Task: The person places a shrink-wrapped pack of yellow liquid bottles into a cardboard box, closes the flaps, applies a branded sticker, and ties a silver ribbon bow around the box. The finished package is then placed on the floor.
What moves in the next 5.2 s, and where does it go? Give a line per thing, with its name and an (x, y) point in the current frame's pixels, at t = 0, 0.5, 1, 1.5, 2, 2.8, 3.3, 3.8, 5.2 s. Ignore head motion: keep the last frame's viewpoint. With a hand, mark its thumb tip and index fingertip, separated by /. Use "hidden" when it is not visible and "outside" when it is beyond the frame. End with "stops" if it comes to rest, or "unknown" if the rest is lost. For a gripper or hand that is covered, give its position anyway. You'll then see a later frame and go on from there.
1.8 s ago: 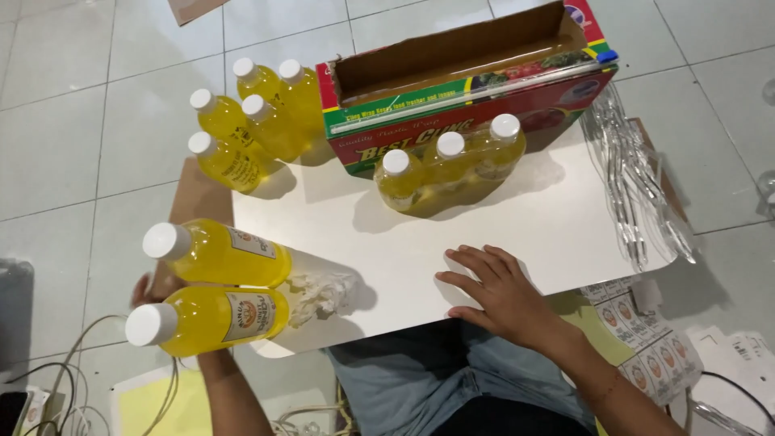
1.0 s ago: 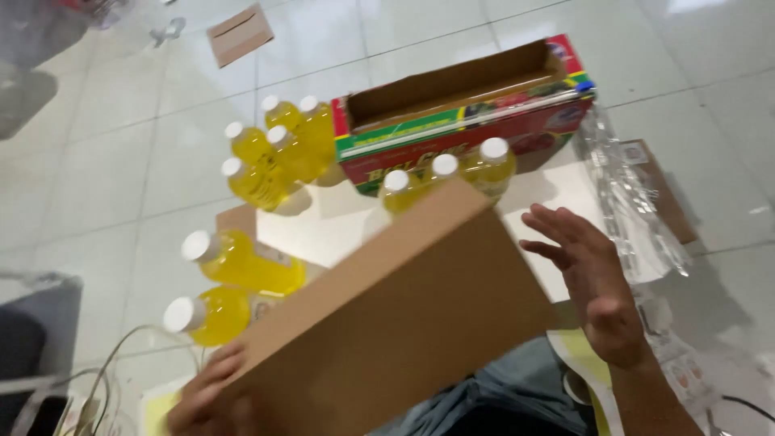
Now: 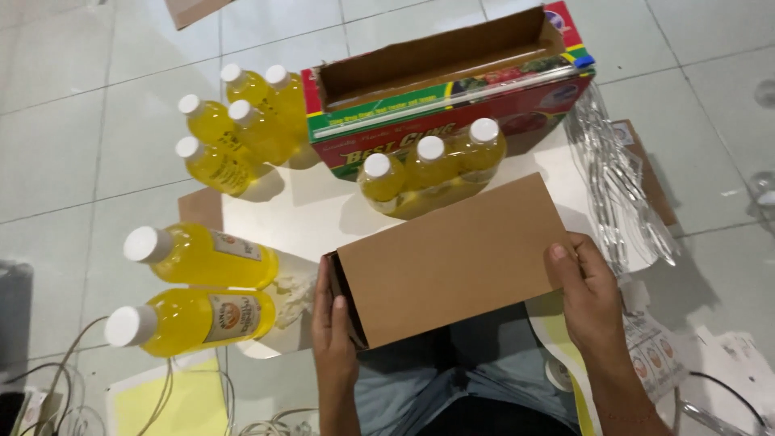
brown cardboard box sleeve: (451, 260) (570, 225) (683, 192) (621, 199) stops
brown cardboard box tray: (343, 303) (423, 277) (427, 268) (430, 264) (431, 263) (438, 266) (435, 258) (435, 263) (443, 250)
left hand: (340, 299)/(327, 260) (325, 293)/(320, 246) (335, 288)/(324, 252) (345, 306)/(333, 265) (356, 313)/(339, 272) (359, 287)/(346, 259) (379, 264)/(358, 244) (361, 263)/(342, 241) (384, 319)/(394, 300)

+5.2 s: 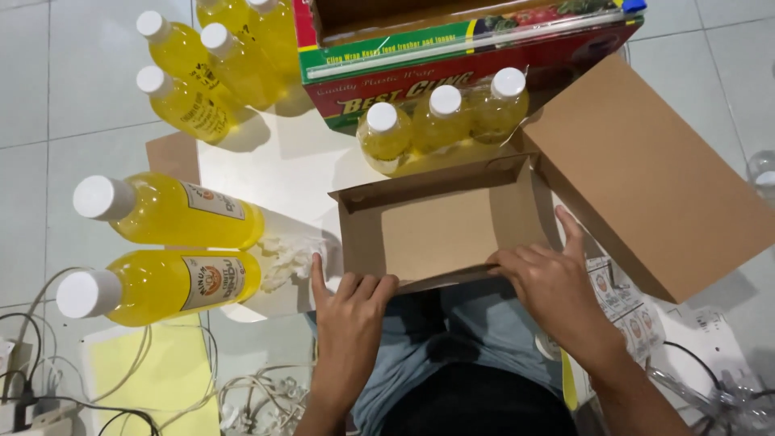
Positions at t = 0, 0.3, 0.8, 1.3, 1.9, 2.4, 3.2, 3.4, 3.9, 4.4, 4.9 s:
brown cardboard box tray: (442, 226) (446, 228) (440, 248) (445, 250) (440, 246) (442, 240) (433, 241) (445, 247) stops
wrapped three-pack of yellow bottles: (443, 122) (443, 122) (443, 122) (443, 122) (443, 122) (443, 122) (443, 122) (443, 122) (443, 122) (437, 122) (435, 156)
left hand: (378, 301)/(388, 282) (374, 303)/(388, 288) (380, 265)/(372, 228) (336, 213)/(351, 192) (331, 209)/(344, 192) (336, 209)/(343, 186) (333, 211)/(332, 182) (332, 210)/(335, 185) (328, 202)/(321, 173) (393, 172)/(363, 106) (375, 224)/(331, 140)
right hand: (497, 270)/(493, 262) (516, 281)/(502, 256) (498, 248)/(492, 212) (489, 175)/(490, 195) (423, 207)/(418, 195) (381, 213)/(381, 202) (398, 215)/(395, 191) (481, 192)/(476, 182) (494, 165)/(505, 130) (489, 139)/(511, 71) (508, 186)/(536, 92)

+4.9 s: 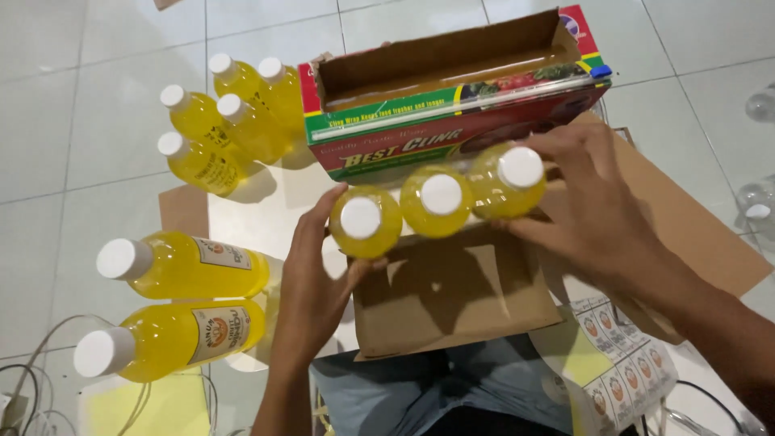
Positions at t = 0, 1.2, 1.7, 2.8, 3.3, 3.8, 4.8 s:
wrapped three-pack of yellow bottles: (436, 202) (452, 284) (450, 282) (452, 289) (451, 299) (455, 306) (440, 288)
left hand: (382, 265)/(343, 190) (408, 309)/(378, 242) (425, 358)/(381, 242) (472, 379)/(482, 353) (465, 374)/(484, 346) (439, 385)/(446, 363) (482, 360)/(491, 329)
right hand: (502, 229)/(523, 147) (498, 285)/(497, 224) (493, 277)/(495, 219) (437, 249)/(440, 238) (437, 263)/(440, 254) (393, 281)/(390, 258) (470, 255)/(470, 233)

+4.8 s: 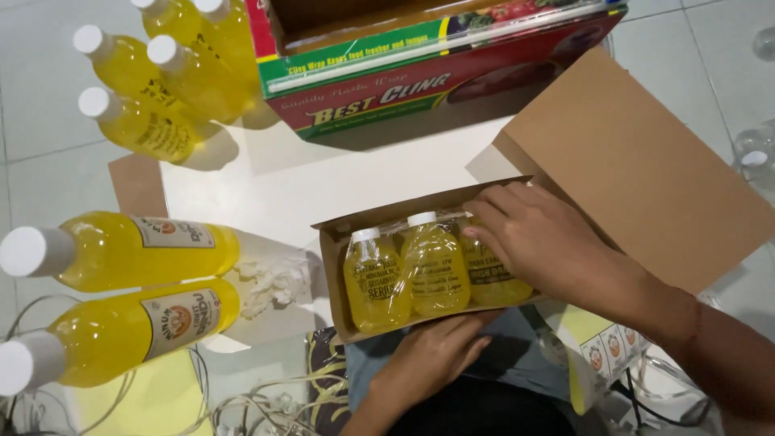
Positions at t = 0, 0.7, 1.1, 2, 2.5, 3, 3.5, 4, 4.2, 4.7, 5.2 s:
brown cardboard box sleeve: (639, 170) (639, 170) (639, 170) (639, 170) (639, 170) (639, 170) (655, 176) (651, 192) (654, 199) (695, 241) (672, 243)
brown cardboard box tray: (436, 260) (434, 263) (440, 253) (412, 249) (413, 256) (425, 256) (423, 252) (421, 256) (417, 256) (412, 251) (409, 249)
wrapped three-pack of yellow bottles: (436, 269) (437, 278) (448, 261) (420, 258) (411, 266) (422, 264) (418, 257) (421, 261) (418, 261) (410, 257) (408, 256)
left hand: (482, 344)/(492, 312) (463, 357)/(473, 323) (454, 358)/(460, 317) (374, 327)/(335, 284) (410, 326)/(378, 281) (421, 322)/(405, 266) (499, 328)/(515, 238) (504, 310)/(524, 171) (500, 302)/(521, 172) (491, 294)/(519, 176) (488, 295)/(524, 176)
right hand: (471, 233)/(470, 207) (415, 250)/(407, 215) (376, 279)/(367, 241) (469, 301)/(489, 222) (439, 213)/(428, 170) (423, 228)/(409, 198) (650, 253)/(726, 171) (575, 210)/(634, 88) (570, 219)/(619, 97) (645, 313)/(635, 183) (635, 313)/(610, 193)

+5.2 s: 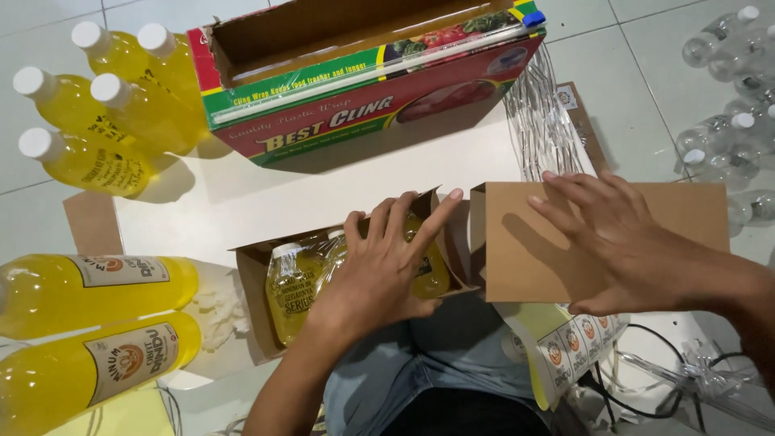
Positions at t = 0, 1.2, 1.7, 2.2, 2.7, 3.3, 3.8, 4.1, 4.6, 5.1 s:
brown cardboard box sleeve: (602, 245) (559, 210) (562, 207) (550, 209) (555, 213) (535, 211) (533, 212) (530, 209) (530, 209) (533, 199)
wrapped three-pack of yellow bottles: (355, 279) (353, 279) (353, 279) (356, 278) (353, 284) (353, 284) (353, 284) (358, 273) (363, 269) (369, 265)
left hand: (438, 311)/(455, 192) (435, 311)/(452, 194) (435, 314)/(445, 188) (443, 320)/(433, 192) (267, 345)/(230, 298) (255, 321)/(245, 280) (270, 316)/(237, 276) (381, 311)/(353, 260) (418, 314)/(380, 253) (416, 306)/(389, 250)
right hand: (578, 314)/(539, 202) (558, 285)/(494, 169) (564, 276)/(495, 173) (559, 284)/(486, 175) (651, 219)/(700, 155) (633, 214)/(650, 180) (641, 204)/(668, 167) (509, 266)/(514, 234) (454, 299)/(455, 231) (500, 290)/(445, 182)

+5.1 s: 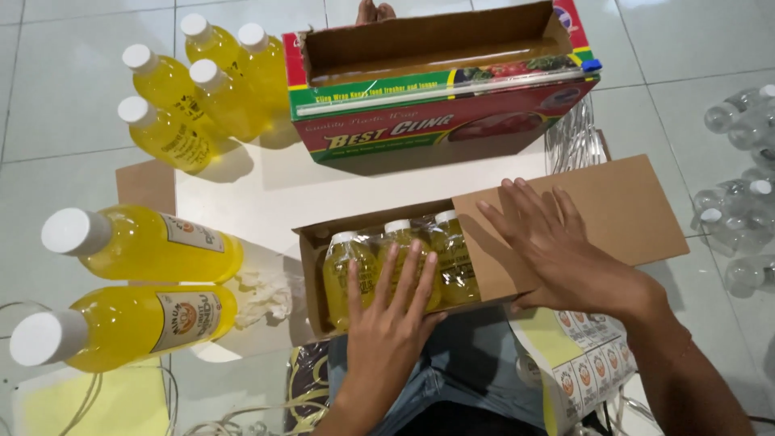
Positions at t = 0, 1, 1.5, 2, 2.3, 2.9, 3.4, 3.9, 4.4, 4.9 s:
brown cardboard box sleeve: (569, 228) (572, 231) (559, 241) (563, 243) (559, 242) (541, 239) (528, 238) (517, 236) (504, 238) (503, 239)
brown cardboard box tray: (400, 266) (399, 275) (402, 272) (406, 271) (410, 270) (402, 267) (395, 266) (389, 266) stops
wrapped three-pack of yellow bottles: (407, 269) (407, 272) (427, 271) (428, 275) (423, 274) (414, 270) (408, 268) hidden hidden hidden
left hand: (442, 316)/(430, 257) (319, 286)/(307, 240) (322, 269)/(308, 224) (346, 261)/(342, 215) (368, 257)/(355, 211) (368, 253)/(356, 209) (374, 250)/(362, 207) unknown
right hand: (519, 315)/(484, 205) (522, 314)/(456, 205) (508, 338)/(454, 207) (497, 320)/(461, 208) (497, 319)/(458, 205) (480, 318)/(437, 204) (470, 317)/(425, 204) (456, 318)/(410, 207) (444, 322)/(396, 210) (435, 324)/(389, 216)

